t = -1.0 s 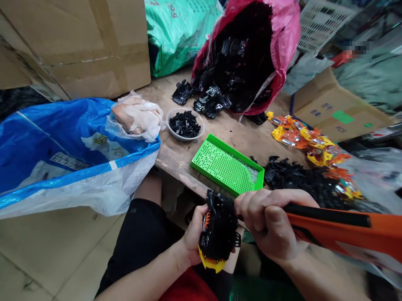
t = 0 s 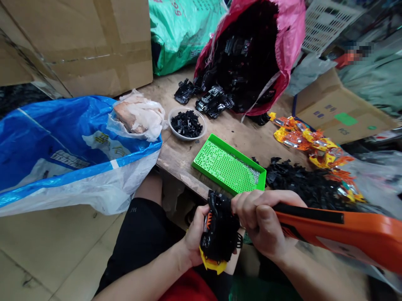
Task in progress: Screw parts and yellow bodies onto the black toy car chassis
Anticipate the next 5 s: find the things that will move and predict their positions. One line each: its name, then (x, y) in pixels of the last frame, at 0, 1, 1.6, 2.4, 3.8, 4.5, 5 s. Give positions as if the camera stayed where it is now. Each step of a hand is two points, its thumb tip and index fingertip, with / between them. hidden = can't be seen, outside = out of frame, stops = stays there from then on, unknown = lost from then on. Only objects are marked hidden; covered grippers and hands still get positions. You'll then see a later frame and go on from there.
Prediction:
orange electric screwdriver: (311, 220) (294, 209) (326, 161) (275, 121) (324, 131) (367, 256) (355, 248)

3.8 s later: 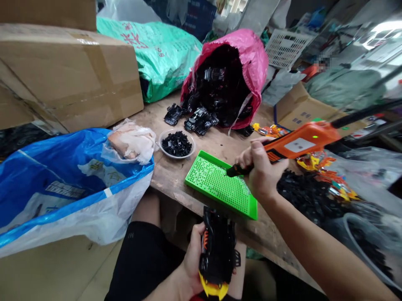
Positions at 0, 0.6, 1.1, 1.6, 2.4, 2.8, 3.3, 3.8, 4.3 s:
black toy car chassis with yellow body: (218, 253) (220, 252) (221, 252) (221, 252) (219, 249) (218, 248) (216, 248) (215, 251) (210, 251)
orange electric screwdriver: (286, 148) hidden (327, 278) (319, 270) (324, 252) (342, 200) (339, 157) (328, 145) (331, 138)
left hand: (207, 218)/(232, 233) (206, 222)/(235, 236) (207, 221)/(235, 233) (206, 223)/(233, 234) (206, 219)/(230, 232) (206, 220)/(229, 232) (204, 219)/(229, 233) (202, 221)/(229, 231) (198, 219)/(227, 236)
right hand: (252, 142)/(257, 146) (273, 235)/(273, 236) (268, 233)/(267, 233) (257, 229)/(258, 233) (252, 206)/(258, 206) (269, 172)/(271, 173) (278, 152)/(276, 144) (274, 148)/(279, 140) (276, 154)/(282, 144)

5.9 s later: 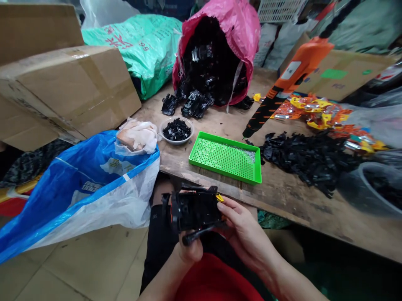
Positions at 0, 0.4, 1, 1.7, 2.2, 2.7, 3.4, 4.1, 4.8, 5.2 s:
black toy car chassis with yellow body: (196, 212) (213, 229) (217, 249) (222, 261) (225, 242) (226, 236) (225, 238) (221, 247) stops
black plastic cover piece: hidden hidden hidden hidden hidden (262, 157) (269, 177) (278, 191) (278, 195) (275, 192)
right hand: (215, 203)/(210, 196) (227, 201)/(219, 194) (225, 219)/(216, 211) (228, 229)/(219, 224) (256, 192)/(247, 191) (263, 161)/(255, 153) (278, 180)/(263, 176) (290, 193)/(274, 187) (278, 199)/(273, 192) (281, 196)/(273, 191)

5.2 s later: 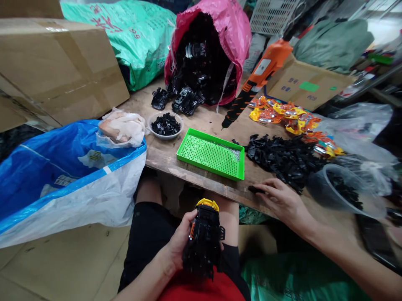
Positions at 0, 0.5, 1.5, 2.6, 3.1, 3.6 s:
black toy car chassis with yellow body: (203, 239) (205, 240) (208, 250) (208, 251) (206, 247) (204, 240)
black plastic cover piece: (255, 189) (256, 188) (213, 212) (212, 214) (208, 211) (203, 208)
left hand: (197, 209)/(219, 228) (198, 210)/(220, 229) (203, 215)/(223, 232) (203, 215)/(212, 230) (197, 213)/(209, 226) (192, 211)/(209, 220)
right hand: (260, 192)/(254, 188) (262, 192)/(256, 186) (217, 214)/(211, 211) (207, 215)/(206, 211) (203, 214)/(200, 210) (204, 211)/(204, 204)

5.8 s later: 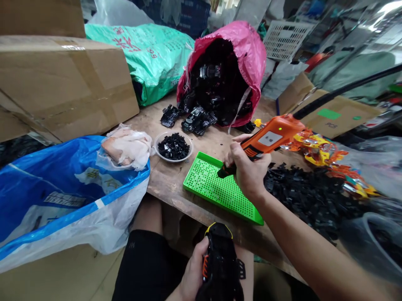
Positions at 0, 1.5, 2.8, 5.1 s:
black toy car chassis with yellow body: hidden (220, 262) (222, 273) (217, 272)
orange electric screwdriver: (262, 144) (254, 143) (324, 259) (313, 155)
right hand: (231, 142)/(234, 141) (229, 138)/(235, 142) (287, 231)/(287, 235) (268, 160)/(267, 151)

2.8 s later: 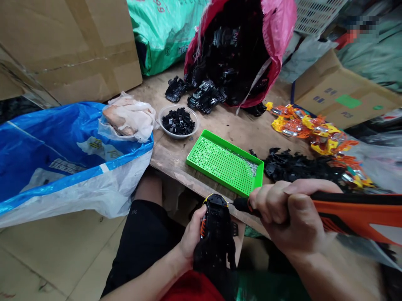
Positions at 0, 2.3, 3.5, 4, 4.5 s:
black toy car chassis with yellow body: (216, 236) (212, 235) (194, 220) (178, 222) (187, 237)
orange electric screwdriver: (333, 214) (344, 120) (305, 71) stops
small black plastic clip: hidden hidden hidden (178, 115) (199, 148)
left hand: (207, 203)/(224, 218) (204, 202)/(215, 220) (187, 222)/(190, 204) (167, 202)/(186, 214) (179, 204)/(198, 221)
right hand: (293, 195)/(291, 199) (283, 131)/(281, 124) (178, 127)/(176, 125) (173, 119)/(176, 117) (198, 152)/(198, 148)

